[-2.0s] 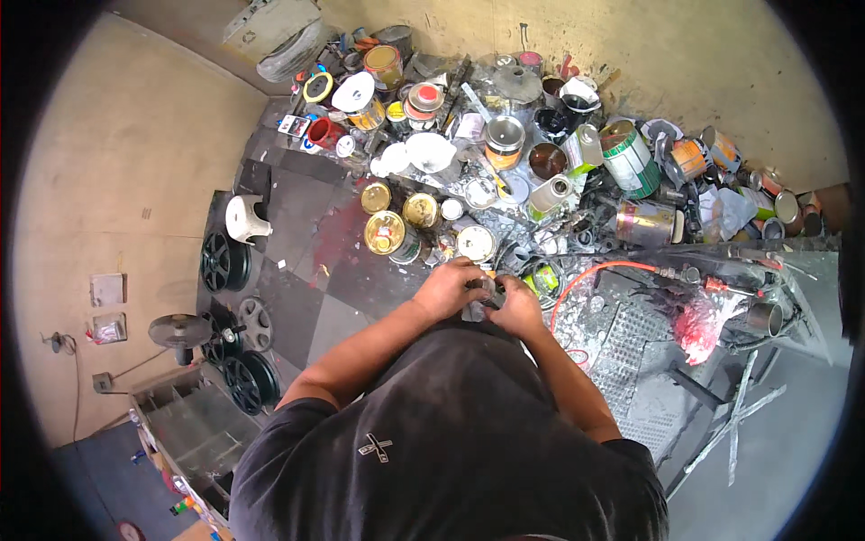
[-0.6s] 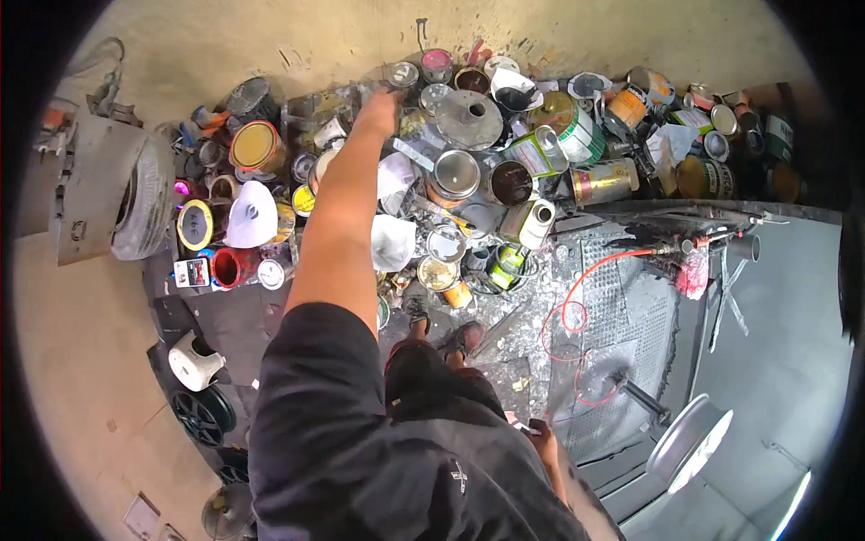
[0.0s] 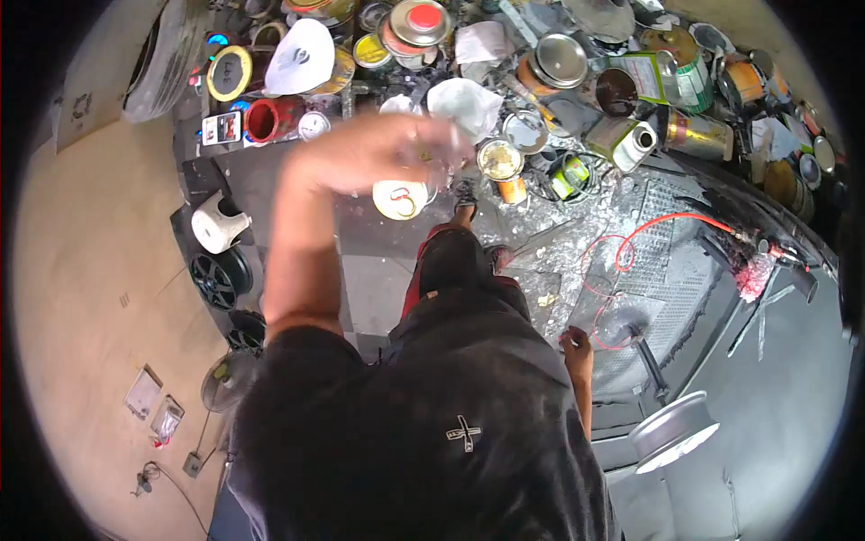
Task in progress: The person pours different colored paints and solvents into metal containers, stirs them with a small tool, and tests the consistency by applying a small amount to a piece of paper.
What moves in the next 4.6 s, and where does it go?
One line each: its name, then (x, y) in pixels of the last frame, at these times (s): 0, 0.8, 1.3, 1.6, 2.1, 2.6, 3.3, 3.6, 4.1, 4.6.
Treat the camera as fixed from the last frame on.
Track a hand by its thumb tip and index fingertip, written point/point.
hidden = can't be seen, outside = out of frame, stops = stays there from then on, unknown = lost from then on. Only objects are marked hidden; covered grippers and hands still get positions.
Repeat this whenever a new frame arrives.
green and white paint can with gold lid: (403, 197) (403, 197) (458, 225) (576, 262) (675, 249) (671, 248) (678, 257) (680, 259) (681, 265) (679, 269)
left hand: (444, 182)/(460, 161) (409, 210)/(394, 189) (469, 234)/(456, 216) (599, 295)/(580, 275) (705, 265)/(690, 220) (713, 217)/(684, 195) (717, 212)/(687, 196) (719, 211)/(688, 195) (720, 214)/(688, 201) (720, 217)/(689, 203)
right hand: (564, 335)/(570, 329) (562, 346)/(568, 339) (567, 309)/(570, 302) (605, 260)/(589, 257) (685, 281)/(670, 270) (684, 286)/(672, 282) (692, 302)/(682, 297) (695, 306)/(685, 299) (698, 316)/(685, 307) (697, 318)/(684, 308)

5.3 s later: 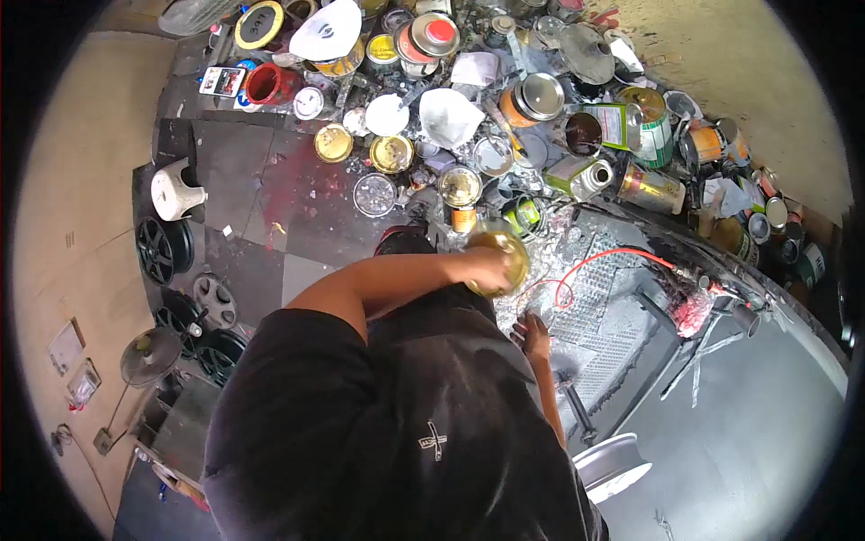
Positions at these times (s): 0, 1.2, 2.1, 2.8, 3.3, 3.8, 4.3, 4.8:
green and white paint can with gold lid: (495, 262) (375, 184) stops
left hand: (498, 293)/(499, 281) (408, 269)/(421, 265) (408, 283)/(417, 272) (436, 387)/(428, 382) (447, 417)/(452, 413) (337, 426)/(338, 418) (336, 419)/(337, 414) (337, 393)/(342, 388)
right hand: (530, 312)/(524, 312) (476, 318)/(483, 312) (383, 363)/(373, 351) (347, 384)/(351, 373) (330, 438)/(321, 413) (295, 405)/(299, 391) (268, 399)/(270, 379) (243, 411)/(243, 402)

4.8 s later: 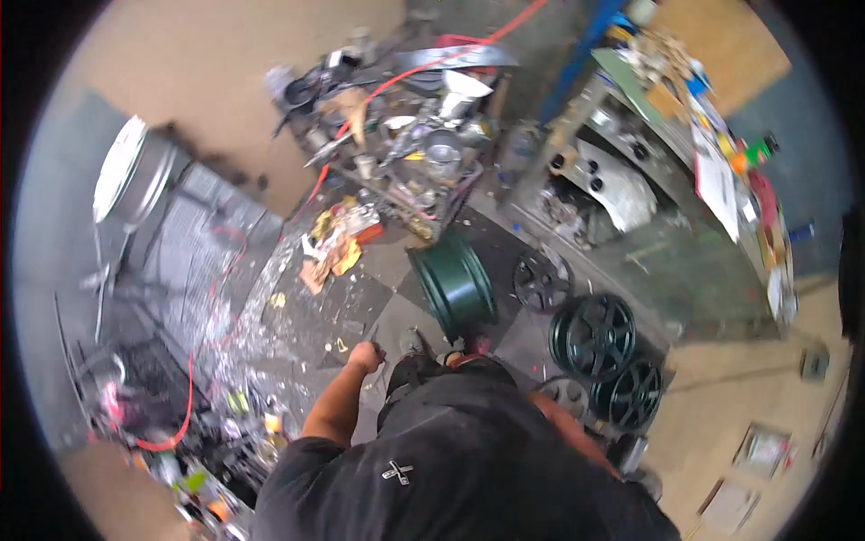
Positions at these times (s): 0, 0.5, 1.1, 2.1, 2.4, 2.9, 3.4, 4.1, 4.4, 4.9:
white paper cone strainer: (280, 81) (280, 81) (280, 81) (292, 95) (298, 98) (302, 99) (308, 83) (226, 155) (271, 352) (253, 394)
left hand: (385, 356)/(379, 357) (366, 373)/(360, 375) (317, 381)/(315, 383) (324, 359)/(327, 364) (321, 335)/(325, 345) (313, 331)/(316, 340) (317, 337)/(318, 346) (302, 337)/(300, 339) (265, 378)/(255, 378) (337, 506)/(336, 506)
right hand: (514, 411)/(516, 406) (495, 331)/(502, 331) (394, 308)/(407, 306) (285, 87)/(289, 84) (291, 95)/(293, 90) (297, 95)/(296, 90) (300, 74)/(296, 71) (234, 148)/(235, 145) (265, 336)/(265, 336) (255, 396)/(251, 390)

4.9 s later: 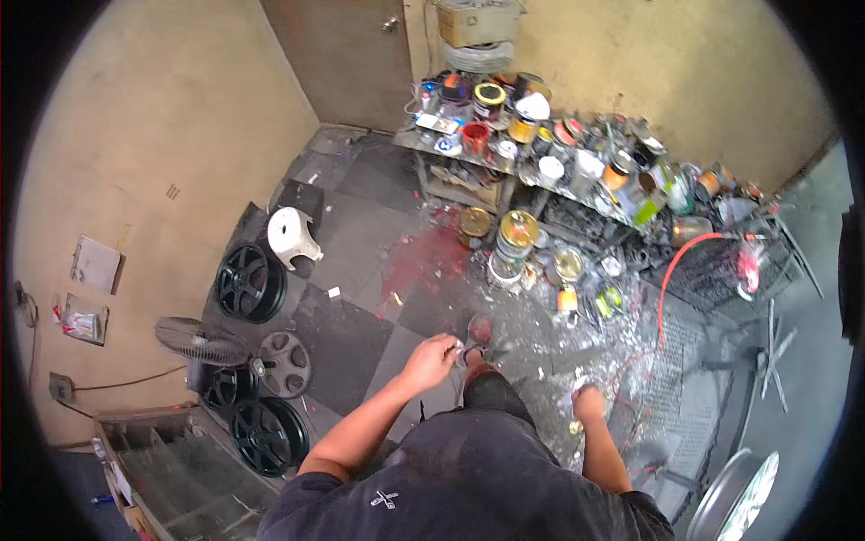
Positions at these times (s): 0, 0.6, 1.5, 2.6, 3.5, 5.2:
white paper cone strainer: (578, 394) (543, 275) (463, 350) hidden (518, 249) (796, 237)
rectangular lime-green solvent tin: (650, 208) (650, 208) (650, 208) (655, 207) (647, 344) (772, 330)
left hand: (457, 350)/(459, 345) (432, 152)/(434, 151) (441, 38)/(438, 39) (484, 210)/(482, 209) (495, 255)/(497, 251) (781, 236)/(784, 235)
right hand: (575, 397)/(580, 399) (557, 274)/(560, 280) (482, 363)/(481, 372) (635, 213)/(649, 232) (638, 360)/(644, 370) (759, 347)/(760, 351)

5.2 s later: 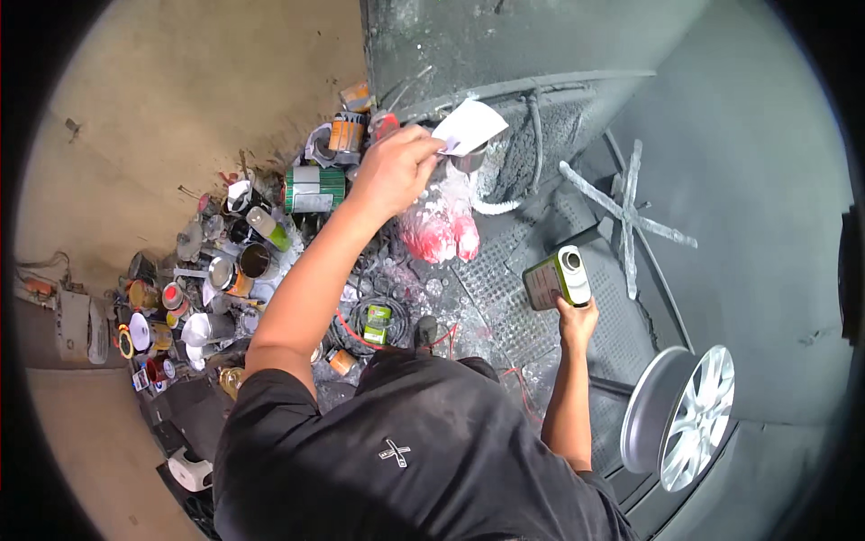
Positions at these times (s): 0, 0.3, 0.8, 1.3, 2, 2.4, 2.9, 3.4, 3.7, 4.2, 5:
rectangular lime-green solvent tin: (557, 279) (572, 235) (553, 131) (529, 124) (529, 124) (526, 122) (536, 118) (547, 113) (566, 211) (493, 370) (290, 278)
left hand: (429, 164)/(437, 150) (441, 150)/(447, 139) (445, 150)/(450, 146) (453, 151)/(458, 140) (446, 152)/(449, 143) (442, 157)/(445, 137) (421, 174)/(416, 160) (387, 271)/(382, 265) (420, 348)/(418, 336) (428, 438)/(422, 429) (295, 483)/(293, 482)
right hand: (557, 300)/(569, 292) (573, 249)/(583, 239) (559, 154)/(574, 116) (541, 146)/(539, 97) (546, 148)/(538, 99) (544, 146)/(535, 95) (556, 144)/(545, 92) (562, 138)/(560, 90) (584, 200)/(592, 188) (497, 364)/(507, 343) (292, 277)/(317, 265)

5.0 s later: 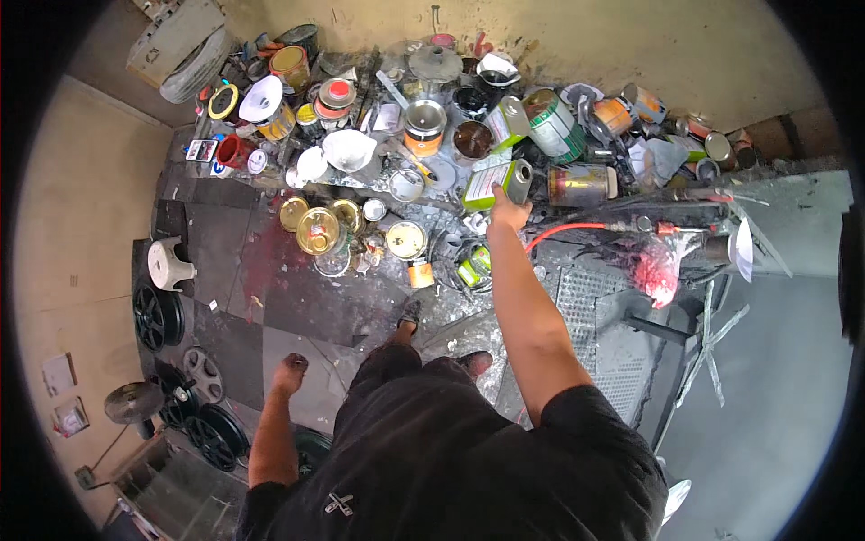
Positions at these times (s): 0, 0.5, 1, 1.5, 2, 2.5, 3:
white paper cone strainer: (742, 249) (742, 249) (742, 249) (742, 249) (746, 281) (708, 338) (629, 354)
rectangular lime-green solvent tin: (497, 185) (486, 172) stops
spray gun with metal cup: (708, 242) (708, 242) (708, 242) (709, 234) (713, 277) (670, 318) (561, 331)
red air hose: (543, 235) (543, 235) (543, 235) (597, 361) (643, 437) (628, 444) (589, 406)
left hand: (307, 367)/(302, 362) (339, 339)/(335, 330) (569, 242)/(569, 228) (634, 217)/(618, 206) (644, 292)/(634, 285) (613, 365)/(631, 336) (574, 320)/(586, 316)
right hand: (494, 184)/(517, 192) (436, 253)/(463, 240) (522, 389)/(526, 389) (528, 411)/(523, 408) (683, 271)/(690, 272) (635, 319)/(640, 315) (530, 352)/(539, 329)

